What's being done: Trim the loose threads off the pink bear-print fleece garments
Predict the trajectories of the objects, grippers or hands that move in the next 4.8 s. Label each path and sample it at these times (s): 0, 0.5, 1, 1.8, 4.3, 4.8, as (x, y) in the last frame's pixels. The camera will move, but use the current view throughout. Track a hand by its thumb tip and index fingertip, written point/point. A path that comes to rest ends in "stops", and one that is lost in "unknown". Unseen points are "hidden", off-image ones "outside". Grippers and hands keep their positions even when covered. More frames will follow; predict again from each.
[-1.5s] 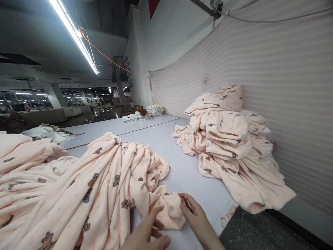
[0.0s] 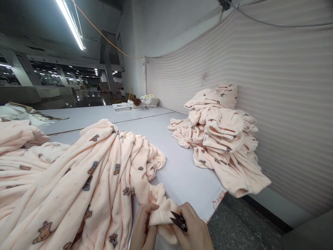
black thread snips: (179, 222) (173, 226) (182, 221) (179, 227) (152, 197) (183, 185)
pink bear-print fleece garment: (107, 181) (106, 182) (106, 182) (107, 182) hidden (87, 185)
left hand: (155, 218)/(156, 210) (154, 224)/(155, 215) (161, 226)/(164, 225) (161, 219)/(173, 214) unknown
right hand: (175, 222)/(178, 224) (170, 227)/(163, 222) (179, 221)/(177, 218) (177, 231)/(170, 219) (139, 196)/(137, 196) (167, 186)/(169, 181)

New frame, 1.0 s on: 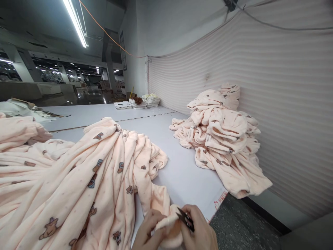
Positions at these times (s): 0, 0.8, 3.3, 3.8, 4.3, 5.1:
black thread snips: (186, 219) (182, 226) (155, 195) (186, 185) (184, 214) (171, 222)
pink bear-print fleece garment: (111, 179) (112, 180) hidden (91, 182) (102, 185) (99, 189)
left hand: (164, 224)/(167, 224) (165, 218)/(178, 213) unknown
right hand: (182, 220)/(180, 216) (181, 230)/(174, 218) (143, 194)/(140, 194) (171, 185)/(172, 181) (174, 211)/(171, 204) (165, 226)/(160, 215)

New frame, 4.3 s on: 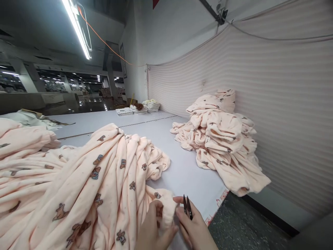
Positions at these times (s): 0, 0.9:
black thread snips: (188, 208) (176, 215)
left hand: (172, 220)/(165, 207) (156, 208)/(167, 204)
right hand: (179, 205)/(176, 200) (171, 218)/(166, 209)

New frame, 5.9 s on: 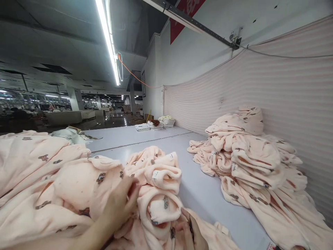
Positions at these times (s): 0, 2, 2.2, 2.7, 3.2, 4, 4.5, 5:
black thread snips: (190, 226) (202, 211) (199, 208) (196, 223) (196, 227) (192, 225) (191, 218) (190, 226)
pink bear-print fleece garment: (156, 205) (159, 213) (159, 213) (154, 216) (154, 213) stops
left hand: (138, 185)/(138, 187) (181, 241)/(180, 221) (184, 243)/(178, 220) (169, 231)/(174, 224) (172, 224)/(173, 233) (172, 221)/(174, 224) (175, 223)/(176, 222) (175, 222)/(177, 220)
right hand: (185, 219)/(179, 210) (194, 207)/(194, 202) (187, 205)/(185, 201) (183, 219)/(186, 211) (182, 219)/(183, 218) (183, 218)/(180, 216) (185, 214)/(181, 216) (188, 227)/(184, 214)

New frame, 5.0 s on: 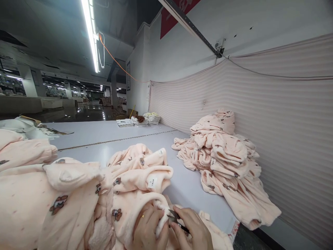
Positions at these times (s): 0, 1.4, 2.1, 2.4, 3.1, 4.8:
black thread snips: (178, 221) (147, 158) (142, 161) (147, 168) (127, 203) (172, 189)
pink bear-print fleece garment: (142, 212) (134, 192) (133, 191) (134, 190) (122, 201) (136, 190)
left hand: (163, 219)/(165, 216) (134, 233)/(131, 233) unknown
right hand: (176, 222)/(173, 209) (145, 158)/(142, 153) (143, 162)/(139, 158) (148, 171)/(144, 160) (129, 205)/(123, 199) (164, 187)/(163, 193)

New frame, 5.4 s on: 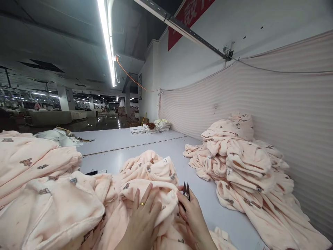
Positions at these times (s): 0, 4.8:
pink bear-print fleece garment: (150, 198) (143, 198)
left hand: (159, 217)/(164, 209) (132, 195)/(130, 194)

